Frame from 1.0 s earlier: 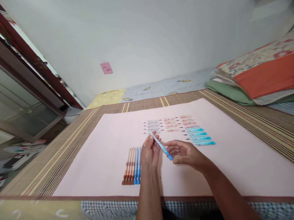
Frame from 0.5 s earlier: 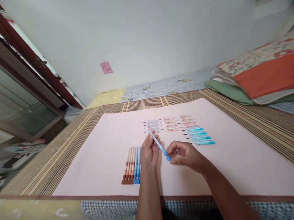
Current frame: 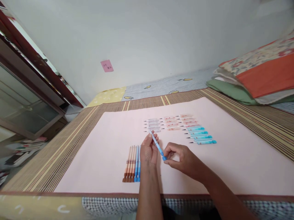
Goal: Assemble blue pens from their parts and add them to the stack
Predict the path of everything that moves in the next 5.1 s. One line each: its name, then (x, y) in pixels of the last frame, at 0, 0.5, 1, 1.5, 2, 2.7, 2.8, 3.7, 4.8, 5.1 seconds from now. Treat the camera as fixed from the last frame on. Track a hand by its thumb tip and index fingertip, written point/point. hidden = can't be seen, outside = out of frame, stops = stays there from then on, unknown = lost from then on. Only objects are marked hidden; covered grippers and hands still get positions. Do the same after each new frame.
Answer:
light blue pen with blue end: (158, 145) (153, 147) (151, 150) (148, 160) (145, 162) (145, 163) (145, 163) (145, 163) (146, 167) (146, 167)
left hand: (152, 134)/(153, 132) (150, 135)/(151, 132) (146, 134)/(146, 133) (103, 146)/(102, 143) (105, 146)/(103, 144) (110, 144)/(109, 141) (111, 144)/(110, 141) (113, 143)/(113, 140) (141, 184)/(146, 177) (143, 180)/(147, 176)
right hand: (168, 160)/(166, 158) (163, 166)/(161, 164) (160, 168)/(158, 166) (154, 176)/(150, 176) (152, 178)/(149, 179) (151, 181)/(148, 181) (151, 182)/(148, 181) (150, 182)/(148, 179) outside outside

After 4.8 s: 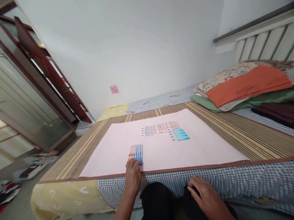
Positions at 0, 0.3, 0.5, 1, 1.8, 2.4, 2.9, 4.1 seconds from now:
left hand: (138, 166)/(141, 161) (140, 164)/(142, 162) (140, 164)/(142, 162) (139, 164)/(141, 162) (138, 164)/(140, 161) (144, 179)/(147, 174) (139, 166)/(142, 162) (140, 165)/(142, 163)

